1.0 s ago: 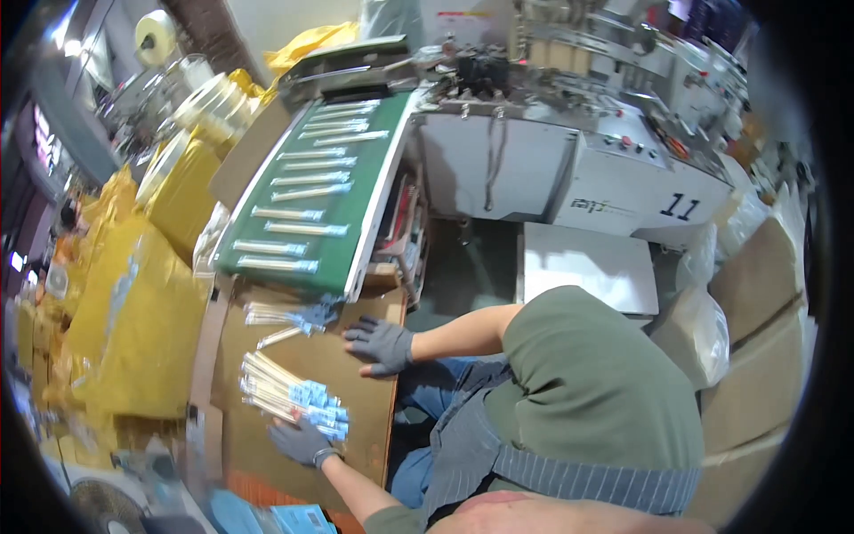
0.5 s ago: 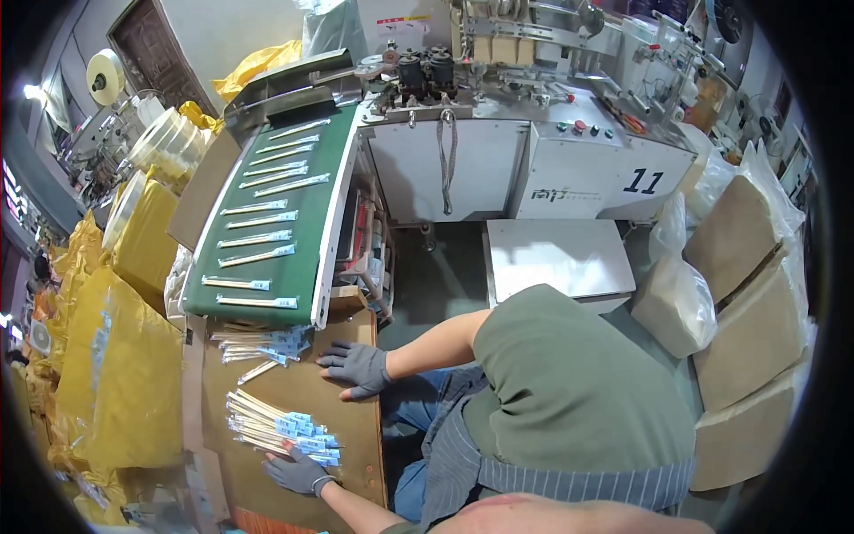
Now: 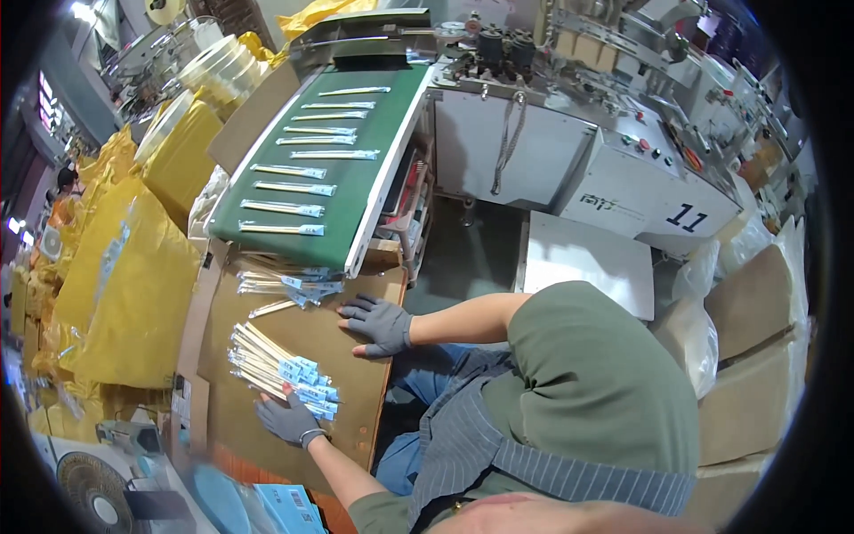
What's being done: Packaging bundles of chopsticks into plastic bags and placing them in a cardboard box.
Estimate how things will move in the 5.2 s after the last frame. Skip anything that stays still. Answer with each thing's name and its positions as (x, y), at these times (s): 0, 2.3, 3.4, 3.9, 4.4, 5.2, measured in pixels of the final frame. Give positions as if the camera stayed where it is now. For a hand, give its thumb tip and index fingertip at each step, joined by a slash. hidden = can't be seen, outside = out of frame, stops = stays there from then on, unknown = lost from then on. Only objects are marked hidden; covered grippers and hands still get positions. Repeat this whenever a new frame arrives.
bundle of wrapped chopsticks: (283, 371) (276, 405) (399, 444) (400, 450) (420, 423) (266, 429)
blue and clear plastic bag: hidden (239, 522) (270, 517) (273, 483) (297, 464) (266, 432)
left hand: (283, 389)/(260, 397) (315, 409)/(271, 396) (299, 518)/(303, 525) (321, 458)/(313, 453) (361, 448)/(341, 436) (248, 477)/(252, 484)
right hand: (359, 352)/(343, 322) (294, 441)/(234, 389) (333, 455)/(341, 456) (335, 471)/(305, 463) (341, 435)/(342, 445) (230, 381)/(222, 377)

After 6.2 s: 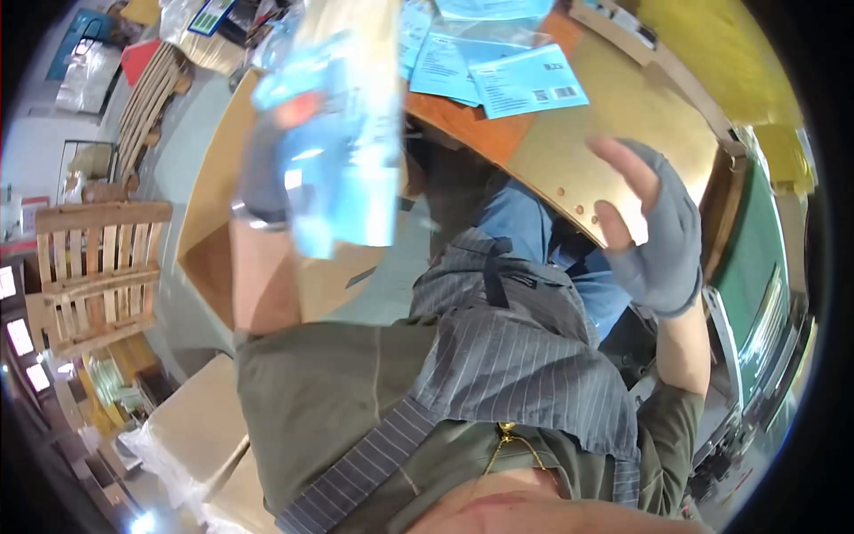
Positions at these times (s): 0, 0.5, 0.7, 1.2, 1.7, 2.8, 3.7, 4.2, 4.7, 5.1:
bundle of wrapped chopsticks: (344, 107) (296, 211) (314, 171) hidden hidden hidden hidden hidden hidden hidden
blue and clear plastic bag: (342, 123) (294, 214) (312, 170) hidden hidden hidden hidden hidden hidden hidden
bundle of wrapped chopsticks: hidden hidden hidden hidden hidden (672, 190) (637, 147) stops
left hand: (300, 108)/(335, 89) (280, 257)/(278, 254) (274, 156)/(277, 147) (611, 158)/(609, 127) (615, 139)/(609, 107) (624, 157)/(619, 124) (626, 142)/(619, 111) (624, 137)/(617, 108) stops
right hand: (614, 203)/(610, 142) (595, 192)/(596, 151) (595, 215)/(593, 185) (584, 221)/(601, 207) unknown

